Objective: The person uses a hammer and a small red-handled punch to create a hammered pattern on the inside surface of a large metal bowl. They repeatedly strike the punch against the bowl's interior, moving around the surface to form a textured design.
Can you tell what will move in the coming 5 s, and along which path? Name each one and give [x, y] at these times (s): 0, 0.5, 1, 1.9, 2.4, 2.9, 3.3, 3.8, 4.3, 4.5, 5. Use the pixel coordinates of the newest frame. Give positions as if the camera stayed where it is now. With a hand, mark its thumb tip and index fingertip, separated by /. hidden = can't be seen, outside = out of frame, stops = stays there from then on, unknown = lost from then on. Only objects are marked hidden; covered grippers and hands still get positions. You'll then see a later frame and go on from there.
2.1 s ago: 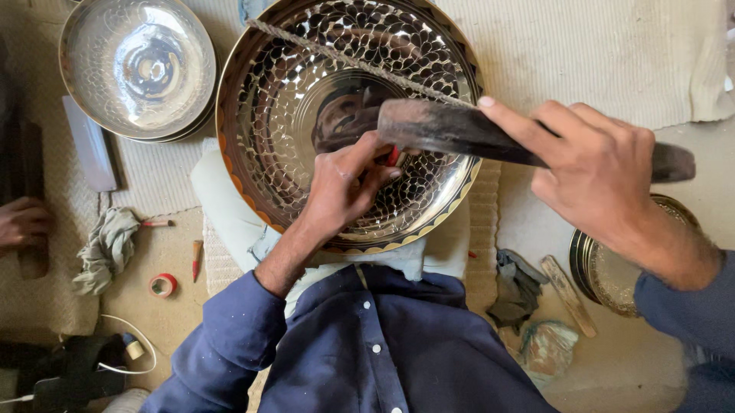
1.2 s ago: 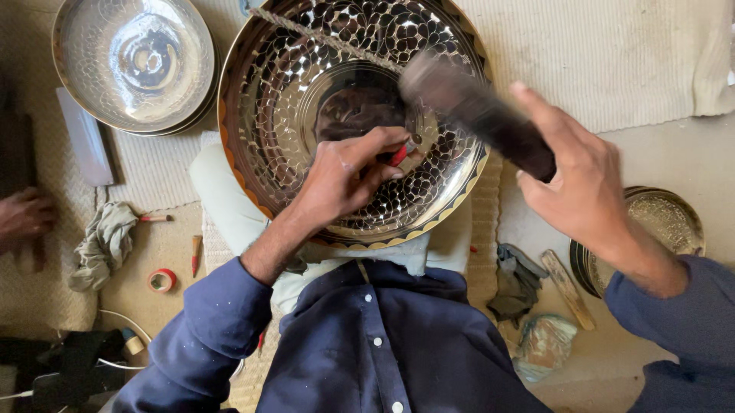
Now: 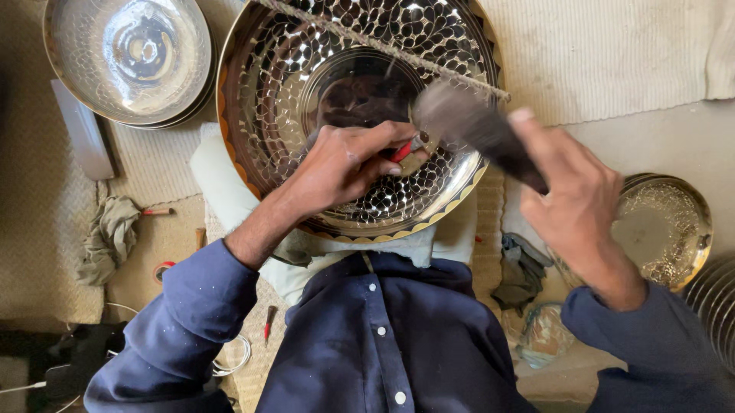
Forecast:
small red-handled punch: [404, 149] [407, 154] [408, 160] [408, 169] [407, 171] [405, 174] [404, 175] [405, 177] stops
dark wooden mallet stick: [496, 140] [493, 149] [522, 150] [526, 179] [540, 188] [490, 207] [533, 192] [483, 210] [487, 207] [482, 210] [515, 214]
left hand: [394, 168]/[412, 129] [384, 167]/[413, 136] [397, 177]/[418, 137] [400, 184]/[425, 151] [398, 184]/[427, 157] [385, 179]/[425, 159] [393, 189]/[425, 160] [384, 186]/[425, 165] [392, 190]/[434, 164] [384, 186]/[427, 168] [384, 191]/[427, 169]
right hand: [530, 178]/[519, 112] [523, 188]/[526, 121] [517, 195]/[545, 126] [497, 226]/[547, 159] [499, 238]/[534, 183] [498, 245]/[530, 188] [495, 246]/[534, 193] stops

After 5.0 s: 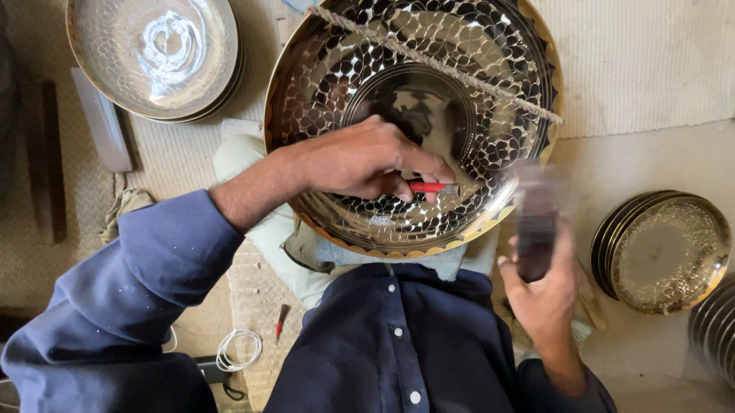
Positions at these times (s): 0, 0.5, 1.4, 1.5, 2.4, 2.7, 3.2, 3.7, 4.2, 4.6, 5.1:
small red-handled punch: [432, 187] [430, 186] [424, 187] [423, 187] [418, 186] [416, 188] [415, 190] [412, 186] stops
dark wooden mallet stick: [536, 225] [546, 221] [542, 227] [509, 227] [502, 228] [494, 230] [521, 235] [551, 233] [494, 236] [544, 234] [488, 230]
left hand: [410, 194]/[460, 176] [407, 196]/[457, 175] [398, 196]/[446, 183] [402, 193]/[455, 181] [394, 198]/[446, 182] [393, 199]/[444, 185] [392, 198]/[440, 186] [389, 197]/[435, 186] [387, 194]/[438, 179] stops
right hand: [508, 256]/[557, 206] [503, 254]/[572, 206] [497, 257]/[570, 215] [499, 259]/[547, 216] [487, 265]/[535, 225] [487, 266]/[540, 227] [485, 261]/[550, 223] [490, 264]/[553, 226] [487, 267]/[530, 230] [493, 266]/[554, 234] [493, 266]/[542, 232]

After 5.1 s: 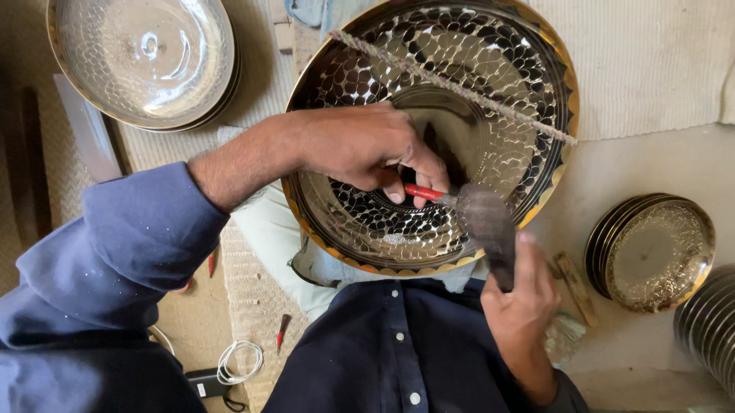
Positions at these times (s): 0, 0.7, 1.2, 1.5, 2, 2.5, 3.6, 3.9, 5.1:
large patterned metal bowl: [430, 134] [430, 134] [430, 134] [430, 134] [430, 134] [399, 151] [404, 154] [405, 150] [345, 138]
small red-handled punch: [428, 194] [430, 195] [425, 194] [446, 137] [256, 49] [253, 126] [311, 255] [262, 221] [185, 177]
dark wooden mallet stick: [493, 236] [496, 240] [531, 246] [560, 262] [485, 272] [502, 305] stops
left hand: [400, 200]/[451, 190] [397, 193]/[450, 189] [398, 195]/[453, 191] [422, 155]/[472, 133] [256, 72]/[241, 73] [251, 131]/[239, 151] [318, 252]/[318, 267] [275, 208]/[263, 229] [198, 180]/[192, 179]
right hand: [495, 269]/[545, 239] [495, 270]/[551, 238] [496, 264]/[560, 233] [506, 265]/[562, 240] [500, 271]/[496, 243] [539, 123]/[559, 66] [564, 150]/[565, 97] [569, 144]/[563, 98] outside

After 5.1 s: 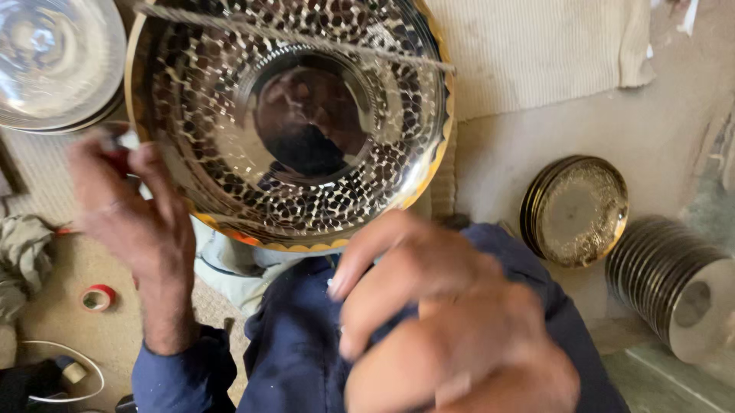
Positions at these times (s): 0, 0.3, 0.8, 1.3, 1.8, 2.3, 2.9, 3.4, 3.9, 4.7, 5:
large patterned metal bowl: [292, 106] [324, 92] stops
small red-handled punch: [117, 149] [170, 155] [360, 110] [358, 114] [361, 121] [365, 122] [372, 124] stops
dark wooden mallet stick: [452, 223] [449, 242] [448, 249] [545, 163] [609, 99] [614, 77] [490, 81] [479, 80] [468, 68] [469, 85] [463, 65]
left hand: [132, 152]/[125, 153] [165, 170]/[162, 140] [386, 127]/[361, 88] [381, 125]/[349, 95] [381, 130]/[348, 105] [380, 130]/[356, 102] [382, 132]/[359, 103] [380, 131]/[359, 102] [380, 132]/[365, 101] [383, 135]/[367, 105] [380, 135]/[371, 107]
right hand: outside/[411, 412] outside/[439, 394] [471, 261]/[458, 230] [519, 200]/[523, 180] [539, 160]/[571, 106] [538, 143]/[549, 116] [553, 97]/[481, 52] [556, 95]/[479, 40] [548, 107]/[483, 32] [544, 102]/[475, 35] [537, 103]/[478, 16]

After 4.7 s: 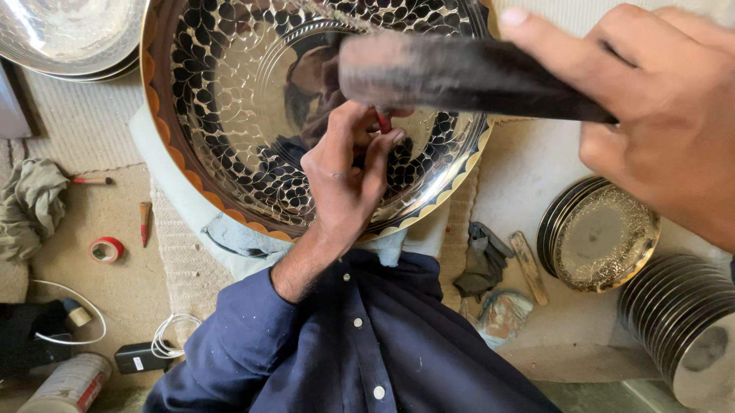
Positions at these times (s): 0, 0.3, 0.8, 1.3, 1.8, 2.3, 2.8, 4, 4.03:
dark wooden mallet stick: [500, 78] [495, 54] [494, 49] [490, 91] [580, 58] [514, 65] [494, 85] [518, 79] [512, 79]
left hand: [392, 129]/[374, 95] [388, 129]/[378, 99] [387, 130]/[377, 98] [388, 131]/[384, 97] [390, 135]/[384, 98] [389, 136]/[384, 100] [386, 138]/[383, 102] [384, 145]/[383, 114] [385, 145]/[384, 113]
right hand: [592, 108]/[516, 20] [584, 109]/outside [571, 119]/[519, 9] [574, 116]/[513, 31] [569, 112]/[585, 4] [557, 113]/[529, 29] [562, 114]/[538, 36] [556, 130]/[533, 53] [558, 132]/[530, 57]

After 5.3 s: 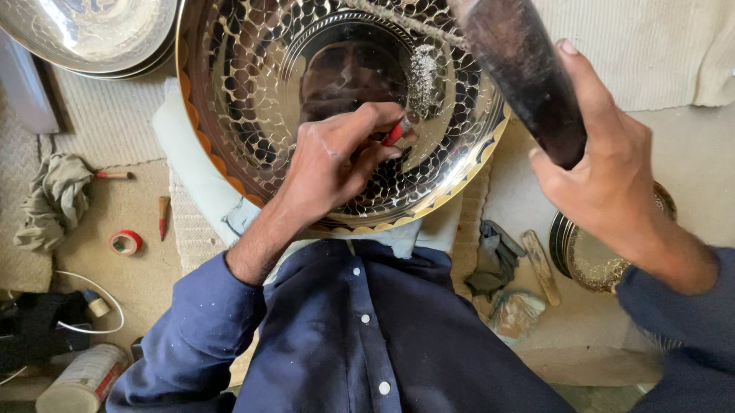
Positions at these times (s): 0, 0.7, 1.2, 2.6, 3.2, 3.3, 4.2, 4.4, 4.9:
small red-handled punch: [396, 132] [400, 131] [397, 136] [395, 136] [396, 139] [396, 139] [398, 141] [393, 142] [398, 147]
dark wooden mallet stick: [531, 80] [521, 96] [515, 129] [545, 91] [500, 132] [537, 104] [537, 127] [556, 125] [503, 152]
left hand: [390, 148]/[395, 114] [387, 146]/[402, 109] [390, 149]/[400, 116] [387, 154]/[402, 115] [388, 154]/[401, 119] [388, 154]/[401, 119] [377, 155]/[409, 120] [378, 157]/[408, 125] [372, 156]/[402, 127]
right hand: [542, 143]/[538, 68] [538, 138]/[559, 70] [552, 141]/[525, 89] [533, 159]/[548, 88] [526, 157]/[533, 95] [520, 166]/[544, 93] [508, 188]/[553, 113] [502, 192]/[535, 126] [497, 201]/[549, 134]

